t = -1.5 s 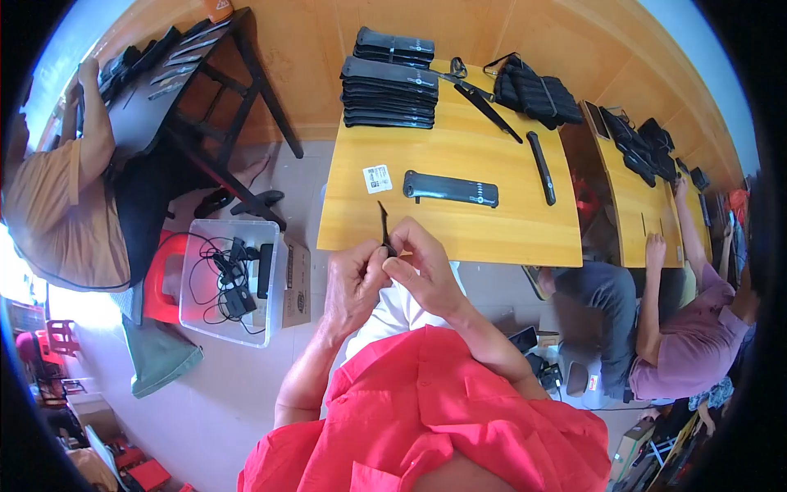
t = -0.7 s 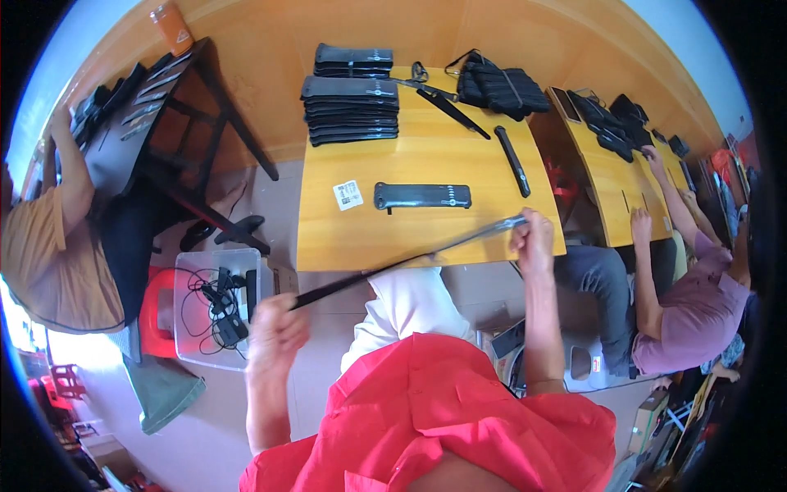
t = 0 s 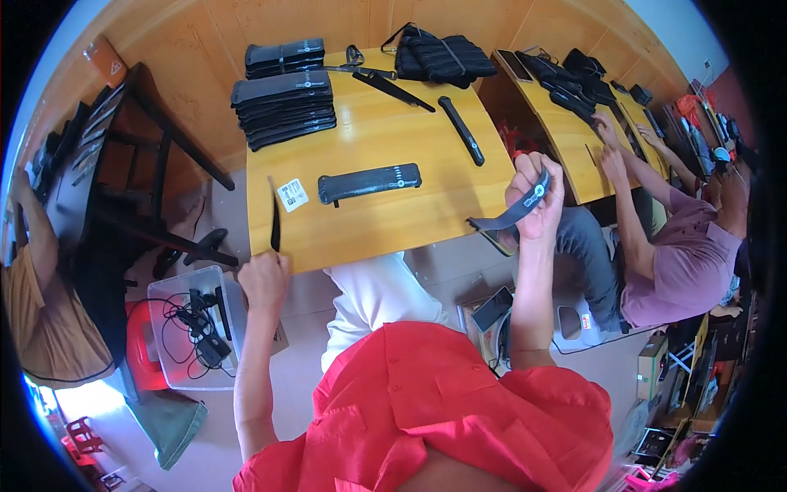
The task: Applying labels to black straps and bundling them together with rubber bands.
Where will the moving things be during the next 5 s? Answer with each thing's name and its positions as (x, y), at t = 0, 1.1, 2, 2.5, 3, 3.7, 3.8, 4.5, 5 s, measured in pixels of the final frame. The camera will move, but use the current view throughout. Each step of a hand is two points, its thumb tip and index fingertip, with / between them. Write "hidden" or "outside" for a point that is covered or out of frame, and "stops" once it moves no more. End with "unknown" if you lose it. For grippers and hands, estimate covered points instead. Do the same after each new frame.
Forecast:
black strap: (275, 228) hidden (354, 266) (319, 242) (321, 233) (343, 198) (343, 199) hidden hidden
black strap with white logo: (514, 212) (440, 289) (349, 238) (312, 221) (317, 213) (335, 184) (332, 184) (363, 168) (387, 181)
small bunch of black straps: (393, 90) (393, 90) (393, 90) (390, 96) (406, 97) (367, 171) (364, 172) (394, 158) (413, 166)
left hand: (274, 254)/(270, 263) (369, 253)/(380, 283) (351, 245)/(363, 247) (311, 225)/(324, 225) (315, 213)/(328, 214) (374, 192)/(366, 182) (371, 194)/(369, 190) (409, 197)/(401, 187) (426, 208)/(422, 197)
right hand: (546, 155)/(548, 182) (380, 256)/(383, 265) (416, 128)/(415, 136) (406, 110)/(412, 104) (418, 111)/(410, 102) (382, 210)/(377, 191) (381, 216)/(376, 200) (409, 185)/(406, 170) (419, 195)/(426, 197)

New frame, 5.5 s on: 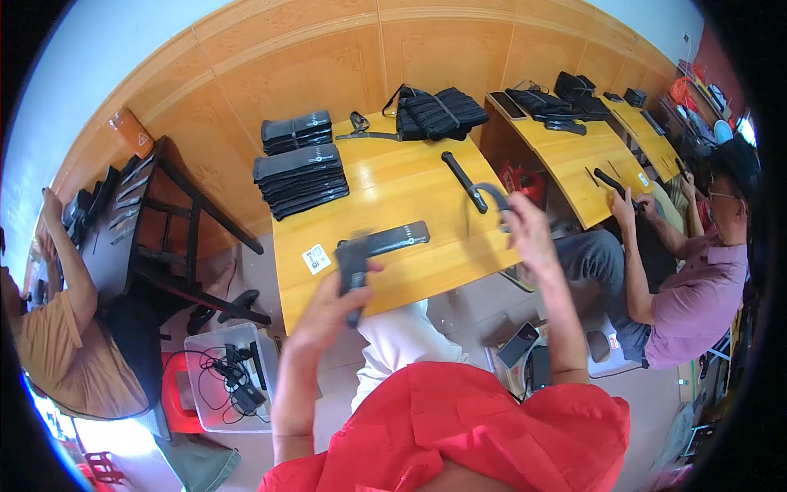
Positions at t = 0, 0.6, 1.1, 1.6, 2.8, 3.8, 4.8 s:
small bunch of black straps: (353, 273) (380, 254) (392, 259) (392, 116) (363, 119) (364, 130) (364, 130)
narrow stack of black straps: (465, 181) (465, 181) (465, 181) (465, 181) (465, 181) (453, 174) (410, 211)
left hand: (373, 292)/(376, 269) (384, 249)/(396, 250) (428, 290)/(421, 281) (325, 285)/(297, 268) (332, 291)/(305, 274) (330, 289)/(304, 273) (360, 280)/(361, 269)
right hand: (505, 213)/(499, 209) (401, 273)/(394, 241) (388, 283)/(383, 278) (400, 148)/(401, 132) (379, 131)/(373, 121) (444, 159)/(442, 152) (450, 264)/(444, 254)

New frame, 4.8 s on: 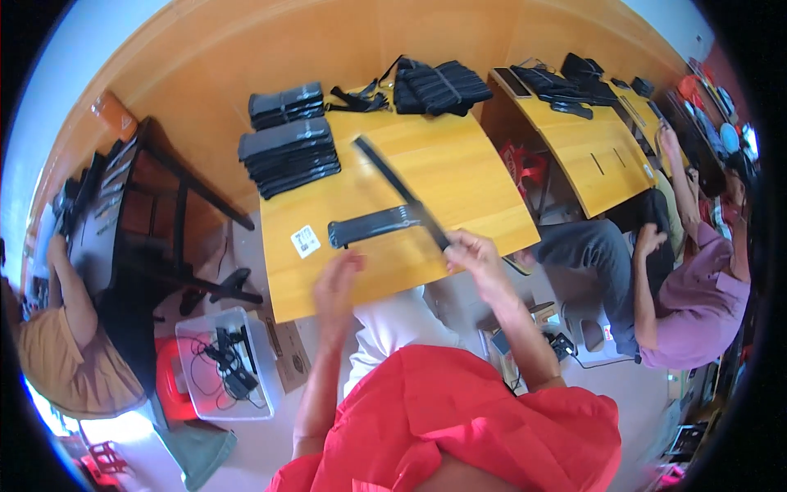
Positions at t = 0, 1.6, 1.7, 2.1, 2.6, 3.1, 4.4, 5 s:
narrow stack of black straps: (406, 194) (268, 268) (267, 267) (269, 263) (272, 261) (272, 261) (274, 239) (380, 270)
left hand: (352, 266)/(353, 253) (287, 279)/(296, 281) (290, 278)/(298, 280) (294, 277)/(301, 278) (299, 278)/(305, 278) (298, 277)/(305, 277) (313, 271)/(320, 267) (397, 320)/(418, 316)
right hand: (447, 251)/(442, 240) (437, 241)/(429, 225) (435, 241)/(428, 225) (375, 259)/(362, 242) (358, 256)/(346, 236) (358, 256)/(346, 236) (370, 269)/(363, 257) (381, 262)/(380, 233)

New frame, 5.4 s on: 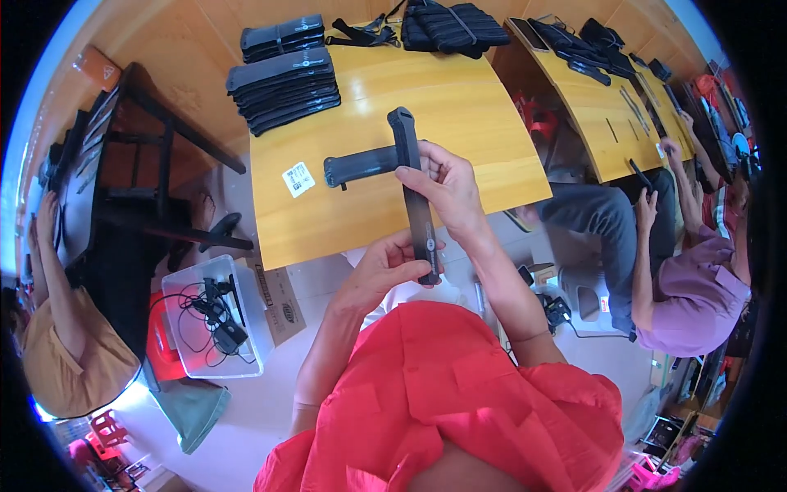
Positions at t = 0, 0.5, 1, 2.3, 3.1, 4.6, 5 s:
narrow stack of black straps: (416, 197) (345, 188) (353, 181) (343, 179) (362, 181) (293, 256) (279, 219)
black strap with white logo: hidden hidden hidden hidden (423, 217) (602, 140) (528, 156)
left hand: (427, 259)/(436, 248) (389, 221)/(393, 210) (404, 220)/(402, 209) (416, 216)/(403, 207) (421, 227)/(418, 217) (310, 319)/(324, 307) (295, 252)/(297, 242)
right hand: (400, 174)/(398, 151) (423, 239)/(418, 224) (429, 239)/(422, 227) (435, 232)/(428, 218) (436, 208)/(433, 204) (620, 140)/(617, 142) (588, 162)/(583, 147)

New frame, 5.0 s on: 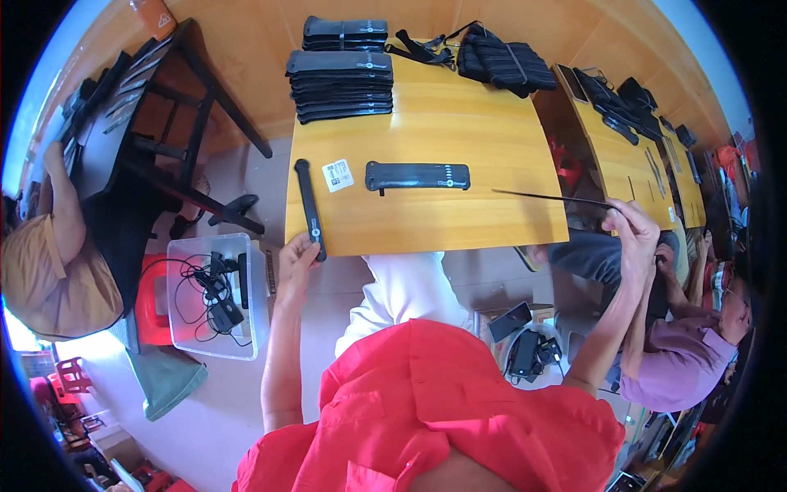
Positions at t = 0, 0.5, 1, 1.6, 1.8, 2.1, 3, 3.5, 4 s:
black strap with white logo: (559, 198) (545, 237) (462, 257) (418, 217) (421, 205) (417, 194) stops
left hand: (319, 245)/(322, 235) (314, 241)/(302, 233) (448, 272)/(442, 246) (374, 219)/(373, 219) (370, 206)/(371, 208) (365, 194)/(367, 194) (359, 196)/(358, 192) stops
right hand: (610, 213)/(609, 199) (578, 231)/(574, 223) (497, 253)/(492, 235) (476, 218)/(479, 212) (473, 204)/(475, 203) (470, 193)/(470, 192) stops

